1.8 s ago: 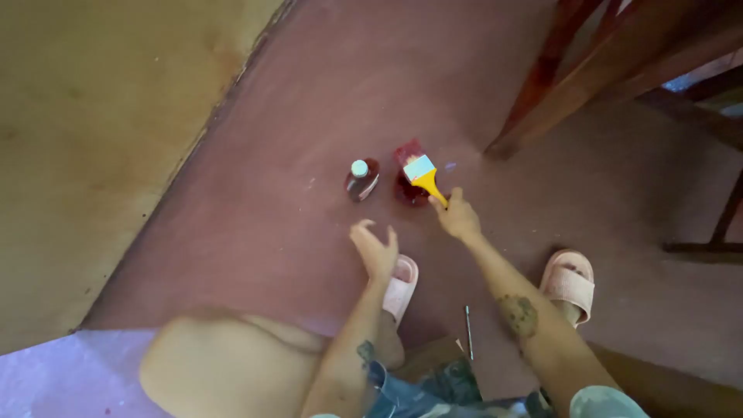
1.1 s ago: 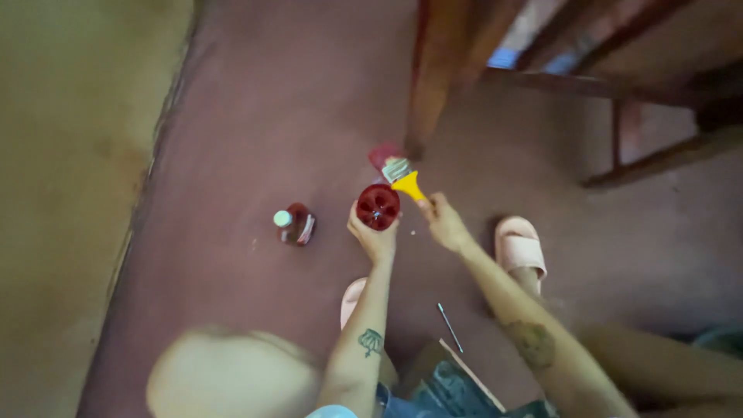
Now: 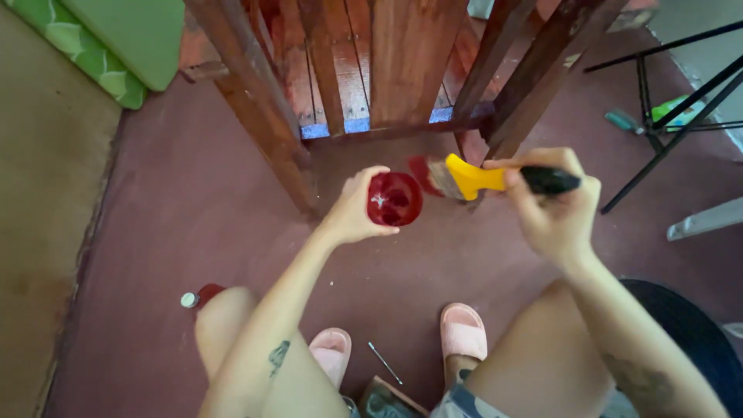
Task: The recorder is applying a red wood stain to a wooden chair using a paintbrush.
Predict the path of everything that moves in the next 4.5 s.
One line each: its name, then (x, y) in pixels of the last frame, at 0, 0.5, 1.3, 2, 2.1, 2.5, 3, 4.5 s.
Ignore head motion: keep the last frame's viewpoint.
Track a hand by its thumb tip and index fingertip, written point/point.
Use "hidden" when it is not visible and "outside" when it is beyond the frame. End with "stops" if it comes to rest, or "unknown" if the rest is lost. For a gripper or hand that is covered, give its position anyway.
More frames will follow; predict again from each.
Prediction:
yellow-handled paintbrush: (474, 178) (473, 195) (466, 188) (467, 187) (468, 181) (474, 169) (470, 82) (440, 87)
red plastic cup of stain: (394, 200) (429, 183) (418, 188) (399, 183) (396, 179) (393, 172) (384, 172) (367, 170)
left hand: (396, 232)/(386, 168) (431, 216)/(423, 151) (421, 220)/(410, 156) (415, 213)/(383, 158) (415, 206)/(378, 156) (414, 197)/(373, 148) (405, 197)/(362, 149) (388, 193)/(344, 148)
right hand: (510, 165)/(523, 161) (495, 196)/(508, 194) (495, 179)/(506, 180) (527, 186)/(511, 185) (521, 191)/(499, 183) (495, 195)/(504, 185) (465, 117)/(482, 121) (427, 135)/(433, 134)

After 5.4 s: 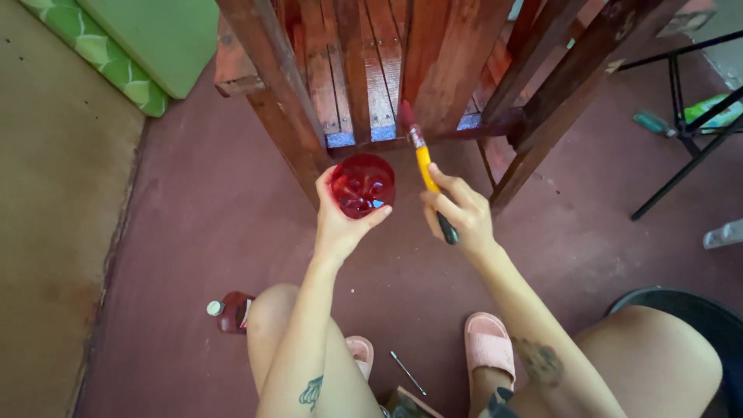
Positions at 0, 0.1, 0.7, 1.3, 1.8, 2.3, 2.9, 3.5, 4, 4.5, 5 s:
yellow-handled paintbrush: (424, 160) (431, 152) (437, 177) (447, 212) (450, 196) (479, 184) (470, 180) (469, 179) (460, 184) (448, 187) (441, 187)
red plastic cup of stain: (362, 187) (363, 188) (363, 192) (398, 197) (400, 199) (392, 194) (390, 185) (388, 187) (382, 187) (381, 191) (373, 194)
left hand: (388, 210)/(340, 167) (389, 211)/(341, 168) (387, 215)/(341, 170) (412, 233)/(379, 169) (416, 231)/(385, 169) (408, 225)/(366, 170) (411, 211)/(365, 164) (411, 212)/(364, 167) (406, 213)/(356, 168) (407, 213)/(358, 170) (398, 219)/(348, 176)
right hand: (429, 196)/(428, 192) (432, 191)/(432, 189) (440, 205)/(441, 200) (468, 230)/(474, 217) (470, 211)/(474, 197) (513, 174)/(515, 184) (539, 189)/(517, 184) (532, 199)/(501, 180) (520, 199)/(484, 187) (509, 211)/(491, 197) (501, 211)/(484, 199)

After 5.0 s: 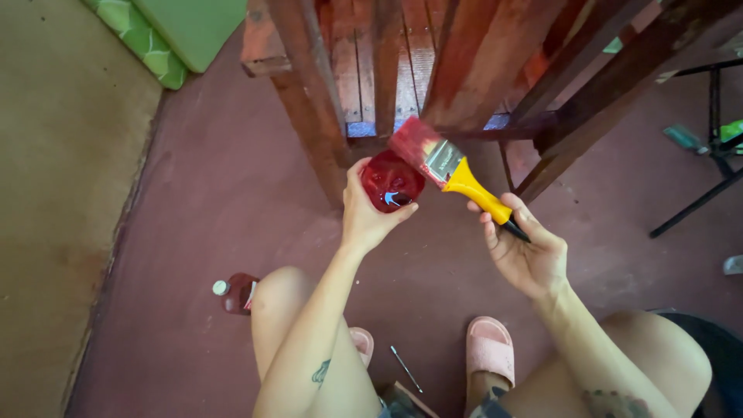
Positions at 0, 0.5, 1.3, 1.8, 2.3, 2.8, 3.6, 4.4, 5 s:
yellow-handled paintbrush: (462, 180) (433, 212) (469, 219) (481, 209) (503, 128) (514, 106) (465, 163) (462, 166) (491, 130)
red plastic cup of stain: (391, 181) (351, 204) (387, 203) (395, 196) (410, 191) (400, 184) (390, 182) (380, 184) (383, 183)
left hand: (414, 208)/(367, 160) (374, 229)/(326, 184) (405, 229)/(363, 179) (413, 224)/(371, 174) (427, 219)/(387, 167) (420, 209)/(379, 163) (411, 207)/(367, 162) (401, 206)/(356, 163) (404, 209)/(360, 164)
right hand: (521, 210)/(505, 196) (470, 250)/(452, 220) (485, 239)/(462, 244) (491, 232)/(474, 232) (490, 153)/(510, 136) (501, 134)/(520, 111) (463, 186)/(473, 173) (456, 189)/(467, 180) (476, 155)/(487, 146)

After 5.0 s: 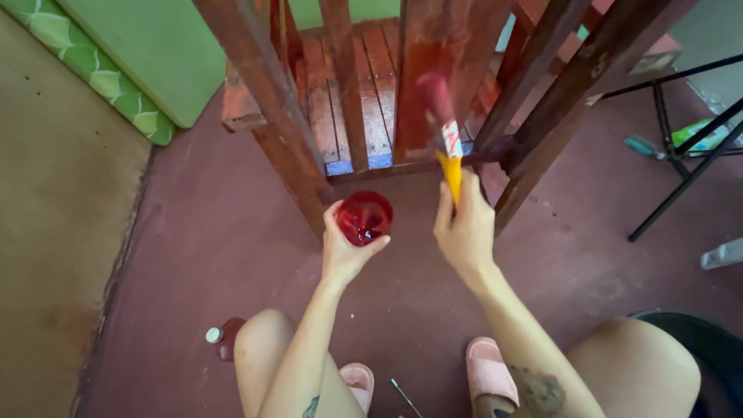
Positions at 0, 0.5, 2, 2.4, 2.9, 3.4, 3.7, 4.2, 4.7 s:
yellow-handled paintbrush: (452, 163) (435, 193) (441, 178) (426, 183) (444, 182) (422, 194) (427, 226) (426, 213) (452, 204)
red plastic cup of stain: (365, 218) (366, 221) (357, 218) (363, 216) (369, 216) (367, 215) (358, 217) (352, 215) (335, 217)
left hand: (386, 240)/(341, 203) (388, 240)/(344, 204) (381, 236)/(334, 200) (387, 236)/(342, 200) (391, 236)/(346, 199) (389, 235)/(345, 198) (381, 234)/(335, 198) (375, 234)/(328, 198) (360, 235)/(310, 202)
right hand: (442, 186)/(450, 177) (436, 215)/(445, 212) (436, 204)/(446, 203) (429, 206)/(439, 207) (439, 201)/(448, 201) (416, 209)/(425, 208) (421, 238)/(427, 234) (426, 230)/(436, 218) (455, 221)/(466, 205)

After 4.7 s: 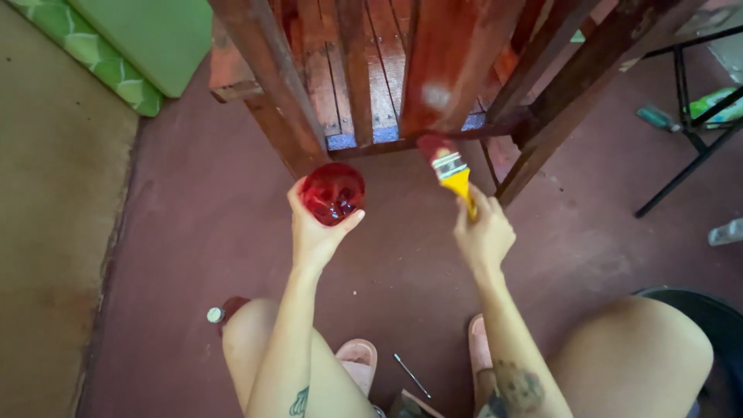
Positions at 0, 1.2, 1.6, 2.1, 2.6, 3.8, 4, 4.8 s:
yellow-handled paintbrush: (456, 182) (470, 182) (434, 183) (423, 179) (409, 186) (422, 177) (435, 188) (455, 182)
red plastic cup of stain: (333, 194) (336, 194) (339, 194) (339, 194) (342, 194) (340, 196) (341, 197) (352, 196)
left hand: (360, 213)/(307, 177) (362, 213)/(311, 179) (365, 214)/(314, 179) (364, 215)/(313, 180) (366, 215)/(315, 179) (366, 216)/(317, 180) (366, 215)/(315, 181) (376, 216)/(327, 178)
right hand: (459, 200)/(471, 184) (469, 205)/(485, 187) (430, 205)/(427, 191) (424, 195)/(429, 179) (418, 214)/(426, 184) (432, 202)/(433, 179) (446, 215)/(444, 192) (463, 208)/(461, 185)

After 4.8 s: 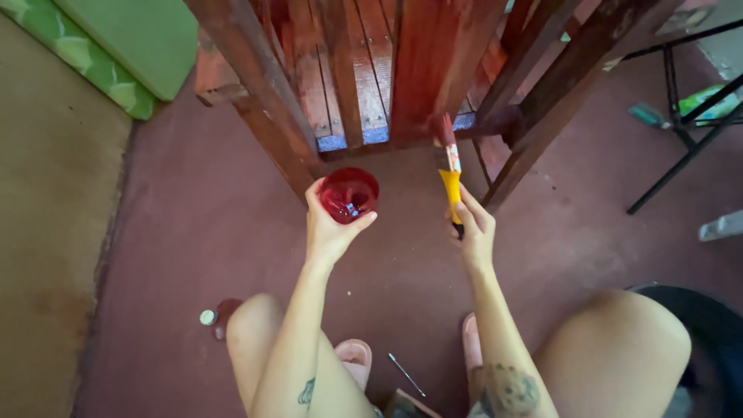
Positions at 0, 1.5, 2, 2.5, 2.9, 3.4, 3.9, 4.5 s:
yellow-handled paintbrush: (450, 179) (437, 188) (446, 181) (402, 185) (453, 212) (426, 211) (445, 207) (504, 122)
red plastic cup of stain: (348, 195) (341, 193) (333, 196) (307, 198) (346, 200) (398, 204) (381, 194) (384, 195)
left hand: (372, 214)/(323, 178) (366, 212)/(318, 177) (358, 214)/(309, 181) (335, 215)/(283, 185) (369, 226)/(321, 178) (407, 236)/(386, 181) (398, 223)/(358, 169) (405, 220)/(358, 173)
right hand: (459, 205)/(456, 182) (434, 216)/(452, 193) (446, 206)/(455, 187) (408, 209)/(411, 194) (474, 241)/(475, 209) (476, 231)/(450, 205) (475, 232)/(469, 204) (495, 162)/(520, 141)

